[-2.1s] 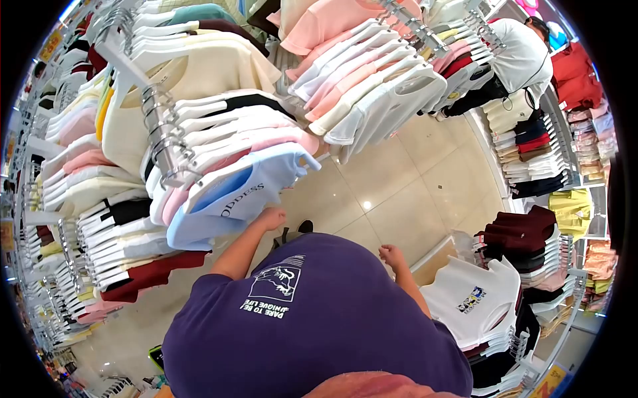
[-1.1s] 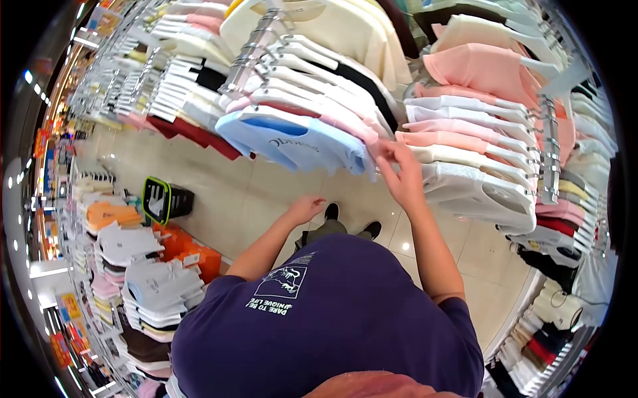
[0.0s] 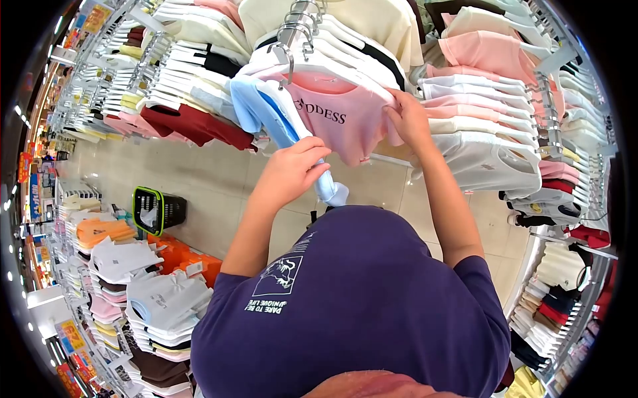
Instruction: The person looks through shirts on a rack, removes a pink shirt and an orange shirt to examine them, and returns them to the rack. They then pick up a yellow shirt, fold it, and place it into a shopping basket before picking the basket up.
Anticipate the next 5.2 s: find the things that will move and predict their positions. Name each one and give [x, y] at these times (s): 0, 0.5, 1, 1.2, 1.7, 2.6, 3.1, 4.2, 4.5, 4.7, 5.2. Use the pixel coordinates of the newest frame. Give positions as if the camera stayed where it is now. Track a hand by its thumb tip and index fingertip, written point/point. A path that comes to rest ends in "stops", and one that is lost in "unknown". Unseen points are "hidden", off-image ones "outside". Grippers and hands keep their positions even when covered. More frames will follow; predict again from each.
pink GODDESS T-shirt on hanger: [337, 117] [334, 117] [351, 132] [363, 134] [425, 170] [430, 261] [393, 245] [384, 216] [384, 219] [384, 219] [373, 221]
light blue GODDESS T-shirt on hanger: [279, 127] [275, 133] [265, 126] [258, 125] [276, 120] [220, 308] stops
left hand: [326, 167]/[327, 153] [327, 172]/[329, 158] [324, 171]/[328, 157] [322, 170]/[326, 157] [336, 159]/[341, 143] [385, 269]/[387, 228] [312, 260]/[308, 232] [225, 219]/[235, 216] [211, 230]/[231, 224] [212, 234]/[231, 228] [279, 235]/[262, 203]
right hand: [387, 108]/[387, 91] [366, 120]/[363, 96] [384, 123]/[385, 104] [420, 142]/[424, 120] [497, 228]/[509, 202] [506, 274]/[507, 245] [486, 254]/[495, 230] [504, 234]/[515, 217] [502, 228]/[512, 210] [499, 224]/[507, 206] [472, 226]/[485, 207]

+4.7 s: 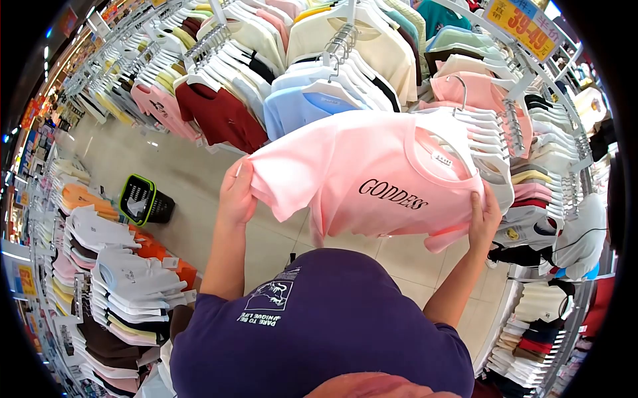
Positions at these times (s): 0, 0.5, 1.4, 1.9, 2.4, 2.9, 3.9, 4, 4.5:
pink GODDESS T-shirt on hanger: [382, 186] [376, 185] [355, 173] stops
left hand: [245, 157]/[263, 158] [310, 157]/[305, 128] [286, 132]/[279, 116] [282, 133]/[273, 118] [280, 137]/[272, 122] [280, 136]/[272, 123] [284, 143]/[276, 129] [285, 142]/[276, 128] [279, 138]/[271, 124]
right hand: [475, 192]/[480, 181] [452, 182]/[460, 166] [412, 216]/[416, 190] [371, 231]/[371, 218] [363, 241]/[360, 231] [372, 210]/[361, 220] [411, 164]/[402, 168] [406, 167]/[397, 170] [384, 207]/[386, 191]

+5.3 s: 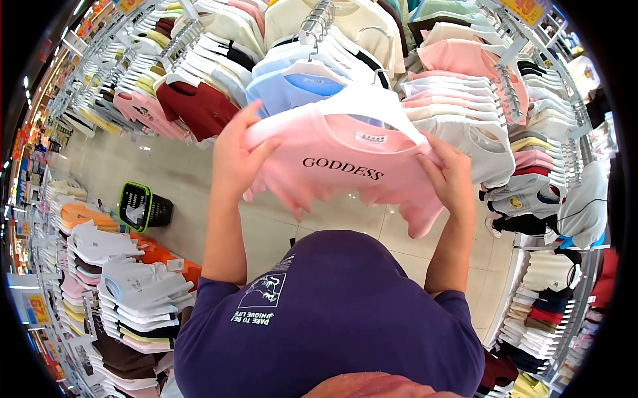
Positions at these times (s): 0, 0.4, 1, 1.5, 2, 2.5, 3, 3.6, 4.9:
pink GODDESS T-shirt on hanger: [344, 167] [363, 145] [367, 148] [379, 174] [433, 172] [437, 143] [372, 114] [337, 102] [287, 69]
light blue GODDESS T-shirt on hanger: [289, 95] [289, 95] [289, 95] [289, 95] [289, 95] [324, 95] [320, 108] [316, 120] [345, 115]
left hand: [280, 143]/[259, 105] [304, 180]/[308, 169] [278, 177]/[290, 163] [289, 192]/[291, 200] [315, 80]/[299, 57] [317, 58]/[312, 62] [315, 61]/[310, 67] [317, 63]/[309, 65] [237, 234]/[233, 229]
right hand: [422, 157]/[423, 132] [454, 145]/[462, 125] [458, 142]/[468, 126] [465, 180]/[474, 161] [487, 176]/[494, 156] [481, 141]/[485, 125] [416, 95]/[415, 77] [358, 91]/[357, 77] [255, 178]/[253, 170]

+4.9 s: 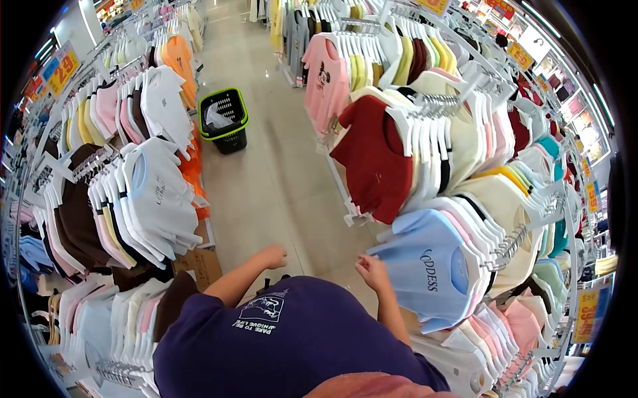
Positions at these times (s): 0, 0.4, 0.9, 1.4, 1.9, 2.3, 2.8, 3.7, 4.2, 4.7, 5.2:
left hand: [285, 267]/[284, 257] [233, 268]/[240, 262] [242, 224]/[244, 216] [245, 179]/[246, 173] [221, 152]/[224, 148] [214, 140]/[218, 138] [221, 135]/[223, 133] [246, 83]/[250, 85] [241, 73]/[245, 74] [223, 67]/[222, 68] [229, 62]/[229, 64]
right hand: [356, 266]/[359, 257] [351, 271]/[355, 268] [339, 213]/[339, 216] [323, 171]/[325, 173] [311, 143]/[314, 147] [295, 122]/[298, 127] [299, 113]/[303, 117] [314, 92]/[317, 98] [298, 77]/[301, 82] [277, 55]/[279, 59] [270, 48]/[272, 51]

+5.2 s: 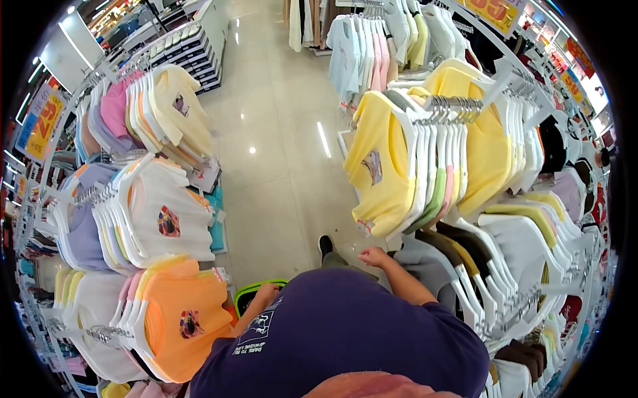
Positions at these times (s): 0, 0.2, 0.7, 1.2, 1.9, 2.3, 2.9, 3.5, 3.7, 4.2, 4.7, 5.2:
orange cartoon-print T-shirt on hanger: hidden hidden hidden hidden [140, 116] [140, 116] [140, 116] [140, 116] [140, 116] [140, 116] [140, 116] [162, 95]
left hand: [278, 290]/[279, 290] [276, 261]/[278, 262] [285, 226]/[283, 229] [271, 213]/[270, 215] [243, 204]/[243, 206] [245, 202]/[244, 204] [253, 141]/[253, 144] [241, 163]/[242, 165] [235, 159]/[237, 160] [214, 144]/[216, 145] [227, 129]/[230, 131] [228, 118]/[230, 119]
right hand: [358, 258]/[360, 258] [350, 241]/[352, 241] [362, 231]/[363, 229] [362, 224]/[363, 225] [326, 167]/[330, 170] [320, 146]/[323, 148] [323, 122]/[326, 124] [294, 100]/[297, 103] [255, 86]/[257, 90] [191, 64]/[190, 67] [160, 65]/[158, 66] [163, 70]/[156, 75]

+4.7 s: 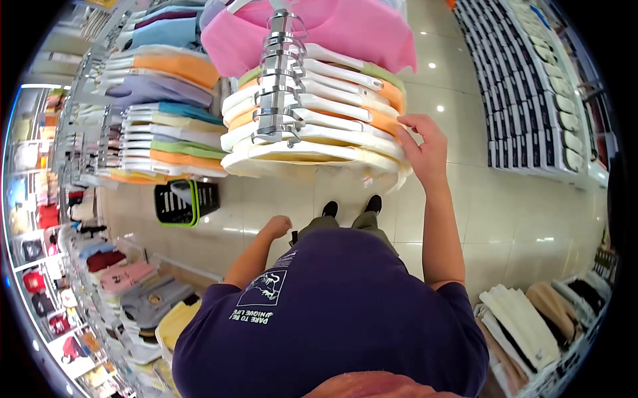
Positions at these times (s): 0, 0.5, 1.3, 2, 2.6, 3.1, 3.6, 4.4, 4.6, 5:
orange cartoon-print T-shirt on hanger: [334, 106] [348, 122] [354, 124] [437, 182] [469, 244] [493, 256] [509, 312] [484, 283] [477, 288] [451, 302]
left hand: [290, 227]/[290, 228] [301, 233]/[303, 234] [291, 235]/[291, 236] [289, 229]/[292, 230] [317, 225]/[320, 223] [369, 243]/[367, 191] [392, 292]/[410, 277] [360, 275]/[377, 245] [336, 278]/[356, 252] [297, 275]/[297, 257]
right hand: [401, 129]/[403, 121] [378, 141]/[371, 116] [393, 135]/[394, 117] [548, 239]/[563, 230] [546, 314]/[563, 307] [558, 306]/[574, 296] [556, 309]/[568, 297] [540, 261]/[546, 249] [536, 268]/[542, 256] [524, 275]/[533, 261]

